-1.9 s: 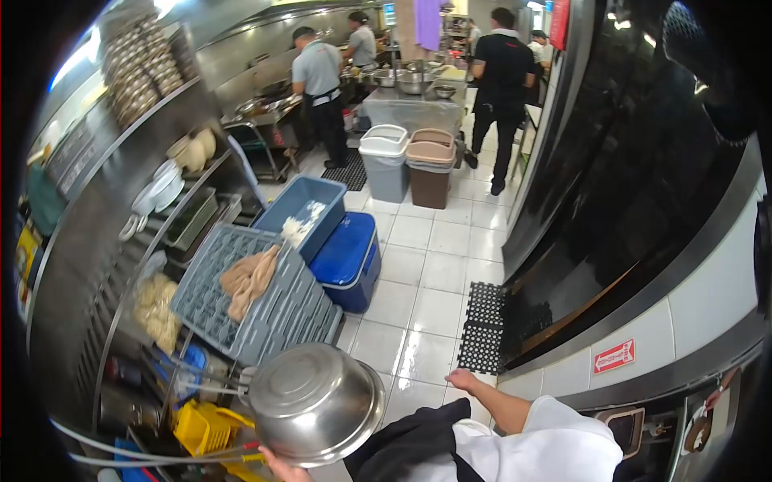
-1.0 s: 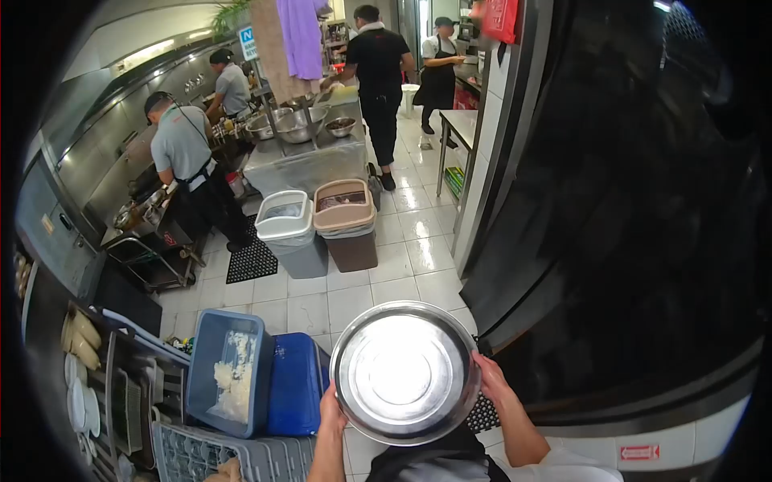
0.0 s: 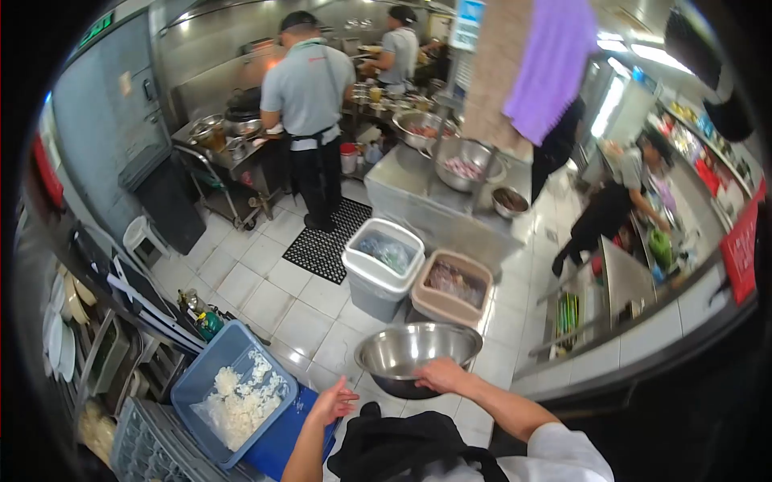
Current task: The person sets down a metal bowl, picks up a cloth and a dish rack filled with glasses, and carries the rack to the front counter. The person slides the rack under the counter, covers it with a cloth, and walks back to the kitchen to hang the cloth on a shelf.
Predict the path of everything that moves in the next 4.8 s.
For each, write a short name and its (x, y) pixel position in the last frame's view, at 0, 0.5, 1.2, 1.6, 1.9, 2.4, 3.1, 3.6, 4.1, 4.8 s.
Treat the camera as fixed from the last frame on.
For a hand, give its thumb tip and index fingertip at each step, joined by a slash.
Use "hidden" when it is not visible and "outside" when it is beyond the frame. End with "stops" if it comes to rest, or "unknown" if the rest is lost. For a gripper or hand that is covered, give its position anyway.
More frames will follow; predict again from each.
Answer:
large metal bowl: (417, 357) (375, 342) (394, 251) (417, 222) (374, 237) (354, 243) (371, 248) (421, 228) (377, 257) (385, 256)
left hand: (343, 384)/(349, 392) (342, 369)/(344, 368) (389, 275)/(388, 273) (311, 263)/(311, 276) (323, 275)/(336, 277) (280, 265)/(298, 267) (272, 289)/(291, 293) (297, 265)/(319, 272) (302, 266)/(325, 273) (320, 234)/(341, 244)
right hand: (418, 385)/(421, 379) (391, 370)/(391, 364) (433, 241)/(419, 241) (430, 229)/(425, 224) (426, 197)/(413, 198) (409, 213)/(401, 217) (419, 213)/(408, 215) (439, 233)/(427, 238) (433, 220)/(426, 231) (437, 228)/(432, 238)

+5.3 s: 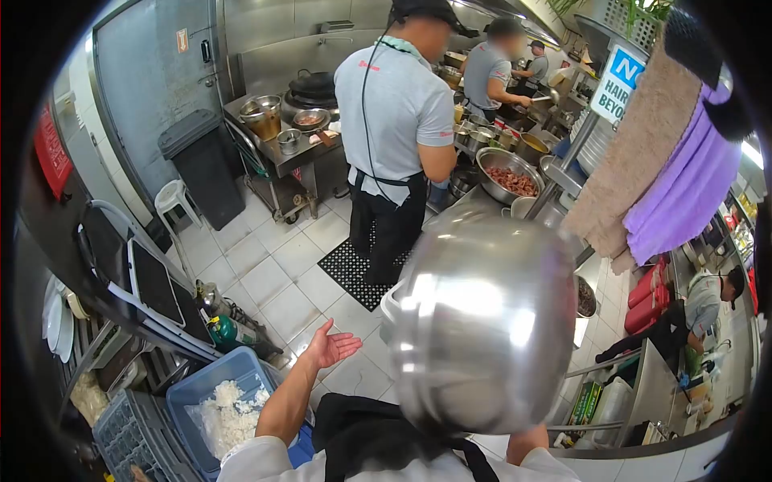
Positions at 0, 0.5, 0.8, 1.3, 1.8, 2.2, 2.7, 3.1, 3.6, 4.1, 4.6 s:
large metal bowl: (482, 323) (433, 359) (441, 346) (434, 369) (470, 402) (533, 448) (604, 418) (615, 370) (632, 312) (640, 285) (652, 277)
left hand: (332, 317)/(356, 334) (356, 301)/(386, 317) (342, 312)/(368, 327) (367, 317)/(389, 332) (416, 354)/(431, 364) (498, 395)/(499, 406) (545, 417)/(543, 423) (590, 380)/(590, 381) (620, 321)/(620, 322) (627, 282)/(624, 278) (626, 270)/(622, 270)
right hand: (521, 336)/(506, 337) (508, 343)/(497, 337) (517, 342)/(504, 340) (498, 352)/(488, 352) (544, 388)/(530, 389) (590, 458)/(590, 456) (641, 425)/(641, 421) (668, 377)/(669, 372) (647, 360)/(640, 364) (654, 289)/(652, 292) (660, 278)/(658, 278)

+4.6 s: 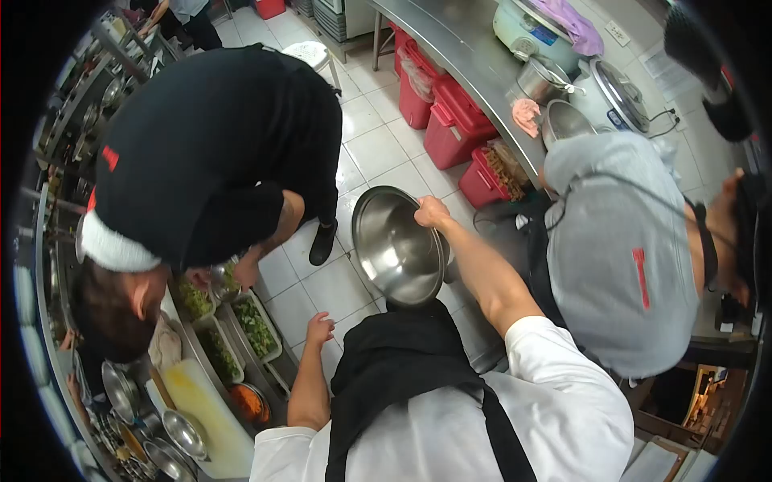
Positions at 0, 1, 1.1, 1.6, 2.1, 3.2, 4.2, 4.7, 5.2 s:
large metal bowl: (399, 246) (336, 49) (328, 42) (255, 37) (183, 60) (66, 203) (47, 229) stops
left hand: (334, 323)/(329, 315) (329, 147)/(337, 149) (328, 145)/(336, 145) (322, 104)/(329, 101) (260, 112)/(264, 113) (105, 201)/(108, 205) (50, 245)/(50, 249) stops
right hand: (422, 212)/(419, 203) (360, 33)/(358, 33) (346, 27)/(345, 28) (256, 26)/(256, 27) (182, 47)/(181, 47) (59, 196)/(60, 198) (46, 208)/(46, 208) (50, 203)/(50, 202) (45, 207)/(47, 208)

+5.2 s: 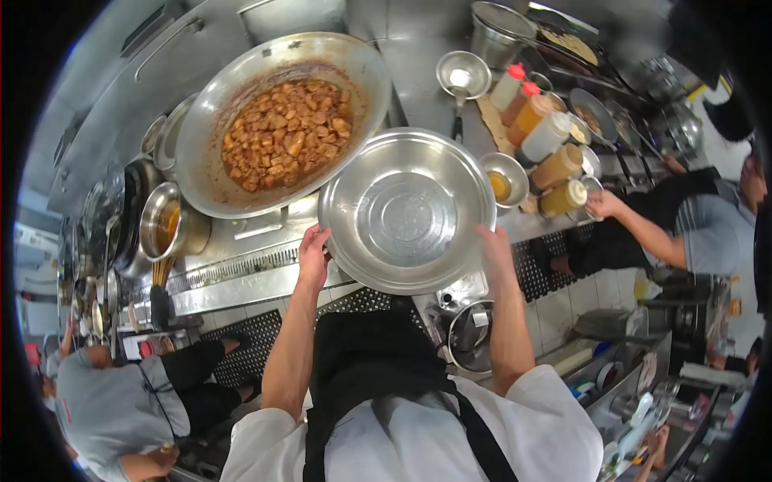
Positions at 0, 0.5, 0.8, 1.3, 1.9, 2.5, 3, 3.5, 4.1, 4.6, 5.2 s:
large metal bowl: (407, 211) (386, 218) (386, 218) hidden hidden hidden hidden hidden hidden hidden hidden
left hand: (325, 232)/(326, 227) (308, 391)/(309, 392) (330, 431)/(333, 431) outside outside outside outside outside outside outside outside
right hand: (479, 226)/(477, 222) (414, 330)/(419, 336) (332, 354)/(336, 353) (271, 452)/(288, 448) outside outside outside outside outside outside outside

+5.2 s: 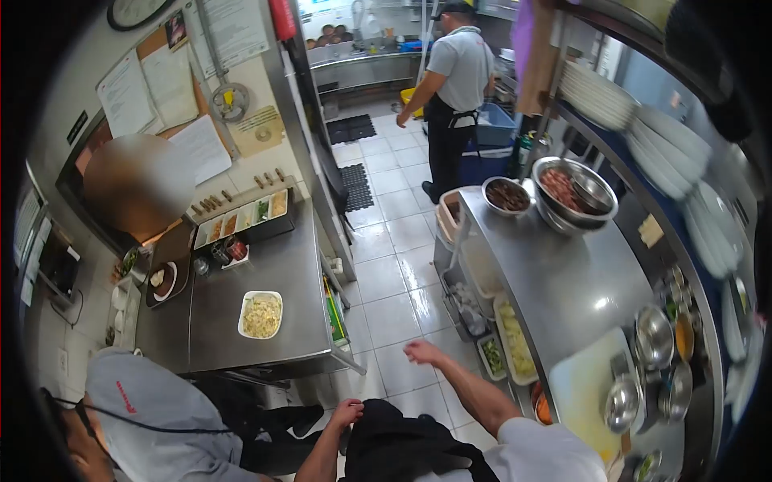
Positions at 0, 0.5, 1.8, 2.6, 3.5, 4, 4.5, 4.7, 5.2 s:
beige cloth: hidden (449, 76) (449, 76) (442, 68) (417, 31) (418, 38) (408, 35) (404, 36) (396, 35)
left hand: (365, 404)/(363, 402) (387, 233)/(386, 241) (368, 119)/(369, 121) (367, 109)/(367, 109) (424, 30)/(423, 28) (415, 25)/(417, 22) (405, 18)/(409, 17) (408, 25)/(412, 25) (417, 26)/(420, 25)
right hand: (404, 348)/(405, 351) (429, 285)/(437, 295) (423, 155)/(417, 158) (439, 62)/(441, 63) (453, 61)/(458, 60) (455, 72)/(462, 67) stops

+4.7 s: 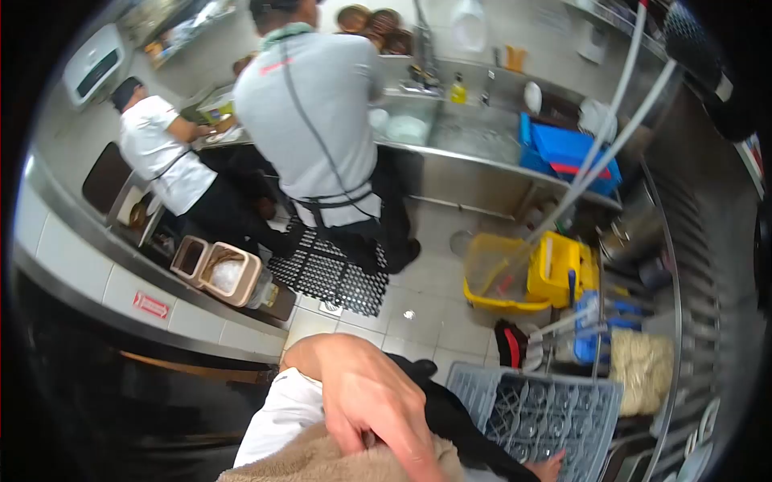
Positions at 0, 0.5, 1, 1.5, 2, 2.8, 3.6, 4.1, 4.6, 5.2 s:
beige cloth: (332, 460) (326, 355) (367, 418) (357, 401) stops
gray dish rack with glasses: (537, 428) (532, 443) (533, 441) (531, 440) (528, 442) (451, 453) outside (202, 459) (185, 414) (199, 411)
black strip curtain: (133, 392) (133, 392) (133, 392) (133, 392) (133, 392) (133, 392) (133, 392) (133, 392) (75, 430) (91, 459)
left hand: (376, 474)/outside (509, 454)/(563, 443) (517, 474)/(622, 414) (497, 391)/(508, 373) (493, 393)/(508, 373) (437, 377)/(461, 383) outside outside (98, 442)/(92, 434) (85, 428)/(84, 436)
right hand: (531, 463)/(565, 452) (531, 466)/(568, 453) (529, 466)/(568, 455) (566, 444)/(556, 451) (563, 447)/(559, 455) (482, 472)/(474, 473) outside (177, 475)/(179, 467) (150, 429)/(153, 417) (166, 424)/(169, 414)

